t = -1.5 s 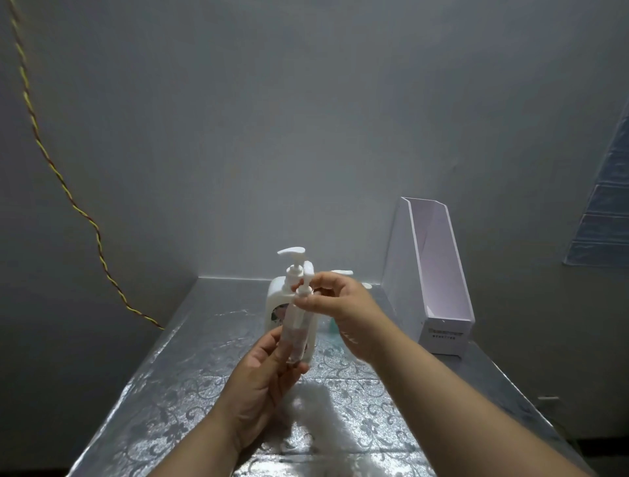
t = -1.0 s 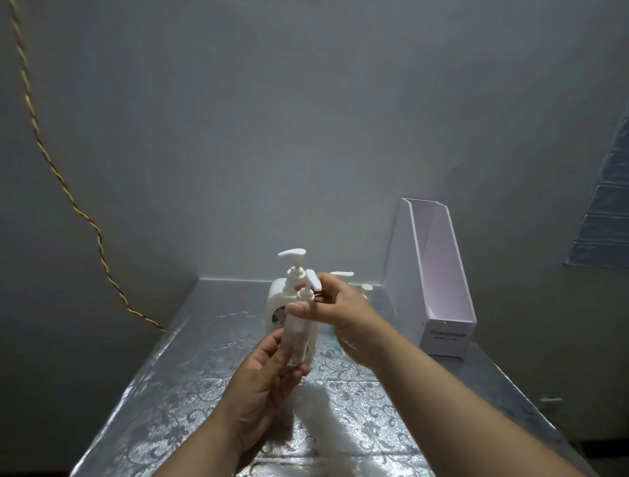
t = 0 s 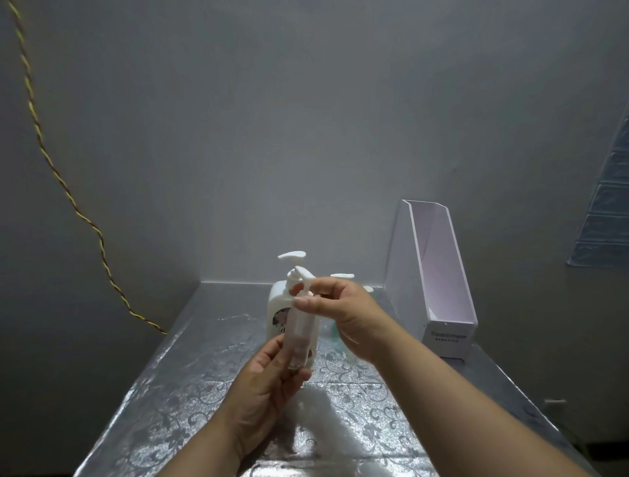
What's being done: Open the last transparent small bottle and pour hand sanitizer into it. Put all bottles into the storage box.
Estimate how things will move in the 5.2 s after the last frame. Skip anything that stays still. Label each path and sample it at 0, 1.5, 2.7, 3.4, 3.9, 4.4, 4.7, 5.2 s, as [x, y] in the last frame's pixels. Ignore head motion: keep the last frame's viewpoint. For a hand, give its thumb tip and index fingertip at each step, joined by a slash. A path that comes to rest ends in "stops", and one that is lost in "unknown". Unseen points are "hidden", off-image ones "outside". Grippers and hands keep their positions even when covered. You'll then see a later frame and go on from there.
small clear pump bottle with sticker: [300, 331] [358, 330] [375, 314] stops
large white hand sanitizer bottle: [282, 314] [282, 314] [404, 271] [501, 245] [476, 274] [475, 285] [469, 285] [446, 250]
left hand: [302, 364]/[310, 342] [300, 331]/[278, 308] [378, 294]/[381, 250] [441, 295]/[412, 270] [440, 320]/[433, 304] [444, 311]/[432, 300] [432, 313]/[417, 288] [430, 313]/[412, 286]
right hand: [287, 307]/[290, 296] [353, 308]/[356, 313] [368, 266]/[374, 227] [460, 234]/[485, 223] [441, 270]/[463, 259] [447, 291]/[462, 276] [469, 336]/[456, 303] [437, 259]/[424, 257]

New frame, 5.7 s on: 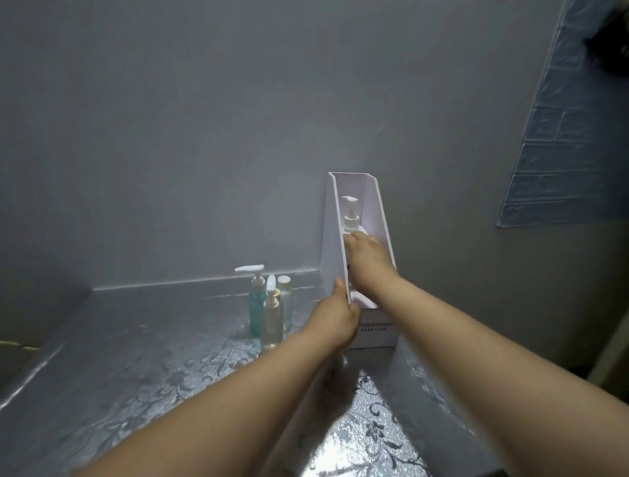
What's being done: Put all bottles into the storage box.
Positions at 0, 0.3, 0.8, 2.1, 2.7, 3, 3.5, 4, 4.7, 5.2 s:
small clear pump bottle with sticker: [271, 319] [271, 319] [271, 319] hidden [286, 297] [307, 297] [317, 292] [328, 273] [369, 289] [364, 306]
large white hand sanitizer bottle: [355, 246] [358, 260] [350, 259] stops
small teal pump bottle: [257, 308] [257, 308] [257, 308] [257, 245] [364, 243] [372, 281] [360, 294] stops
left hand: [353, 301]/[338, 279] [354, 320]/[337, 295] [357, 302]/[343, 311] [286, 283]/[265, 285] [293, 244]/[290, 258] [317, 244]/[314, 252] [321, 250]/[322, 245] [337, 218]/[352, 206] [340, 265]/[336, 231] [320, 275]/[317, 248]
right hand: [350, 263]/[341, 248] [345, 282]/[325, 256] [360, 258]/[341, 250] [267, 204]/[271, 213] [359, 181]/[364, 193] [376, 238]/[372, 237] [371, 255]/[362, 251] [346, 243]/[320, 220] [365, 261]/[362, 244] [381, 279]/[371, 270]

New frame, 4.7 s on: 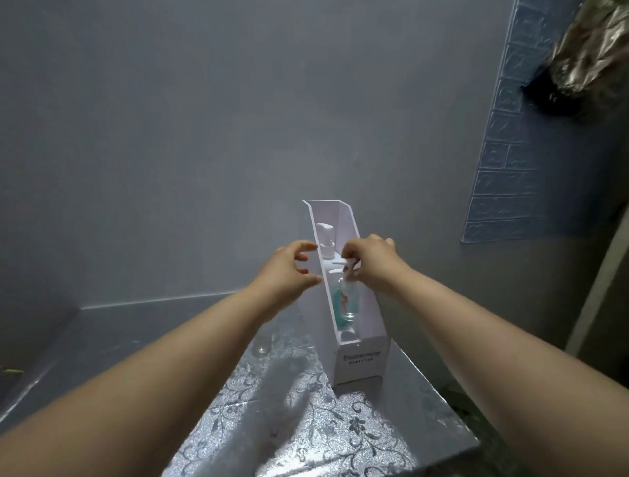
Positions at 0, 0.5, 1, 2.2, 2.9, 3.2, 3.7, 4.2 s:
small clear pump bottle with sticker: [348, 297] [344, 312] [343, 318] stops
small clear bottle with white cap: [271, 310] [271, 310] [271, 310] [332, 255] [356, 312] stops
small clear bottle with yellow-topped cap: [261, 341] [261, 341] [261, 341] [269, 291] [326, 273] [365, 312] [372, 328] [359, 314]
pale pink storage box: [343, 295] [343, 295] [343, 295] [343, 295] [343, 295] [343, 295] [343, 295] [335, 283]
left hand: [323, 277]/[319, 247] [306, 286]/[302, 263] [236, 305]/[250, 279] [282, 283]/[276, 270] [335, 266]/[328, 248] [373, 306]/[366, 287] [369, 328]/[373, 296] [344, 332]/[333, 292]
right hand: [345, 273]/[341, 259] [359, 289]/[350, 281] [283, 261]/[272, 245] [339, 216]/[332, 221] [375, 280]/[355, 269] [396, 284]/[376, 270] [390, 326]/[389, 319] [370, 338]/[370, 325]

